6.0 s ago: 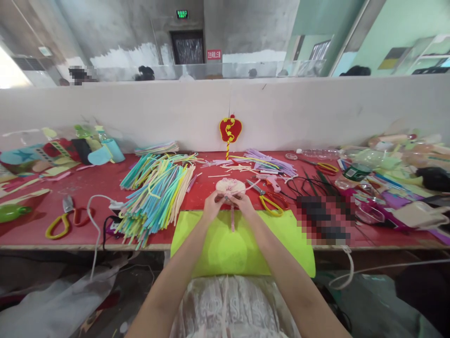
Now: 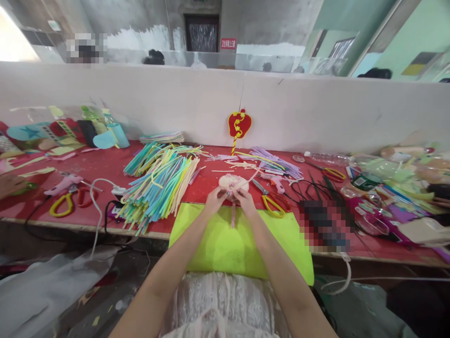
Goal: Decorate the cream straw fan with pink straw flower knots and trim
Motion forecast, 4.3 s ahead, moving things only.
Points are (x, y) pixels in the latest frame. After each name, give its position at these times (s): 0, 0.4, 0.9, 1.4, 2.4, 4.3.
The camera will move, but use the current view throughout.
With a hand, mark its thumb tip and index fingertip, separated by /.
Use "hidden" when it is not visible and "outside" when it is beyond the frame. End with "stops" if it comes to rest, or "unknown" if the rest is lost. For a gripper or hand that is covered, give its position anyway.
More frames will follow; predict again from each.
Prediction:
pink pipe cleaner flower knot: (232, 191) (230, 190) (230, 191) (230, 191) (230, 192) (229, 181)
left hand: (229, 193)/(229, 192) (227, 195)/(229, 194) (227, 193)/(228, 193) (229, 195)/(227, 195) (228, 193)/(227, 194) (228, 180)/(223, 178)

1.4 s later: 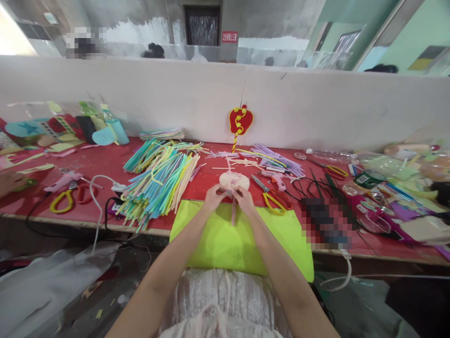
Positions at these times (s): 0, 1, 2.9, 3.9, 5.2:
pink pipe cleaner flower knot: (231, 189) (231, 190) (230, 178) (236, 181) (236, 184)
left hand: (230, 192)/(228, 192) (229, 190)/(228, 191) (229, 177)/(224, 175) (234, 182)/(234, 182) (235, 184)/(234, 184)

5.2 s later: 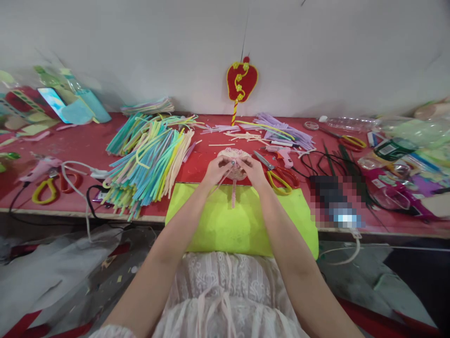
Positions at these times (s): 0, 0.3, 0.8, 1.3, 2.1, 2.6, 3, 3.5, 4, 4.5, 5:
pink pipe cleaner flower knot: (235, 163) (234, 163) (233, 163) (235, 164) (239, 160) (241, 159) (238, 151) (254, 152) (247, 156) (233, 161) (230, 161)
left hand: (233, 164)/(232, 163) (232, 163)/(231, 163) (231, 162)/(229, 162) (234, 164)/(233, 163) (236, 166)/(242, 159) (238, 155)/(241, 155) (238, 150)/(238, 150) (217, 154)/(216, 153) (221, 151)/(219, 149) (221, 153)/(226, 153) (224, 160)/(227, 160)
right hand: (236, 161)/(236, 163) (236, 160)/(235, 162) (234, 161)/(233, 162) (235, 161)/(236, 162) (242, 156)/(239, 157) (244, 159)/(239, 160) (236, 156)/(235, 155) (254, 152)/(253, 155) (247, 155)/(245, 162) (235, 162)/(233, 165) (231, 162)/(230, 162)

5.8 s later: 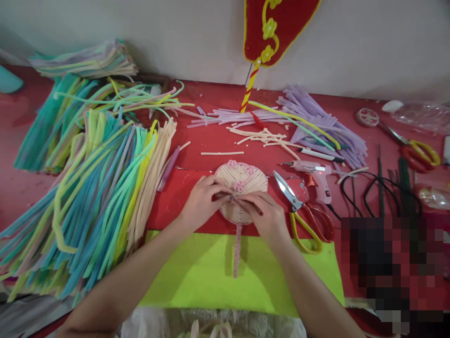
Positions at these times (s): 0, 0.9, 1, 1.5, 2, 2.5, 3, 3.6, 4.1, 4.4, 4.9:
left hand: (229, 196)/(232, 194) (234, 199)/(232, 200) (234, 200)/(232, 201) (232, 201)/(233, 201) (231, 197)/(232, 198) (233, 195)/(230, 198) (234, 197)/(233, 197) (235, 199)/(234, 199) (234, 203)/(237, 202) (235, 199)/(235, 199) (236, 199)/(235, 198)

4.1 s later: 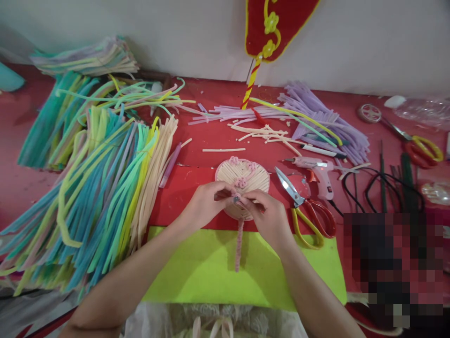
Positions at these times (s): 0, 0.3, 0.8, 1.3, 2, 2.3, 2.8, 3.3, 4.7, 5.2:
left hand: (237, 199)/(239, 198) (237, 195)/(238, 194) (238, 194)/(237, 193) (235, 188)/(233, 188) (238, 189)/(235, 191) (240, 194)/(238, 194) (235, 192)/(235, 192) (236, 194)/(236, 194) (237, 192)/(238, 195) (242, 191)/(243, 194)
right hand: (241, 199)/(238, 203) (243, 197)/(238, 200) (242, 196)/(240, 199) (246, 192)/(238, 196) (242, 196)/(239, 198) (242, 197)/(240, 196) (240, 197)/(241, 198) (240, 196)/(240, 196) stops

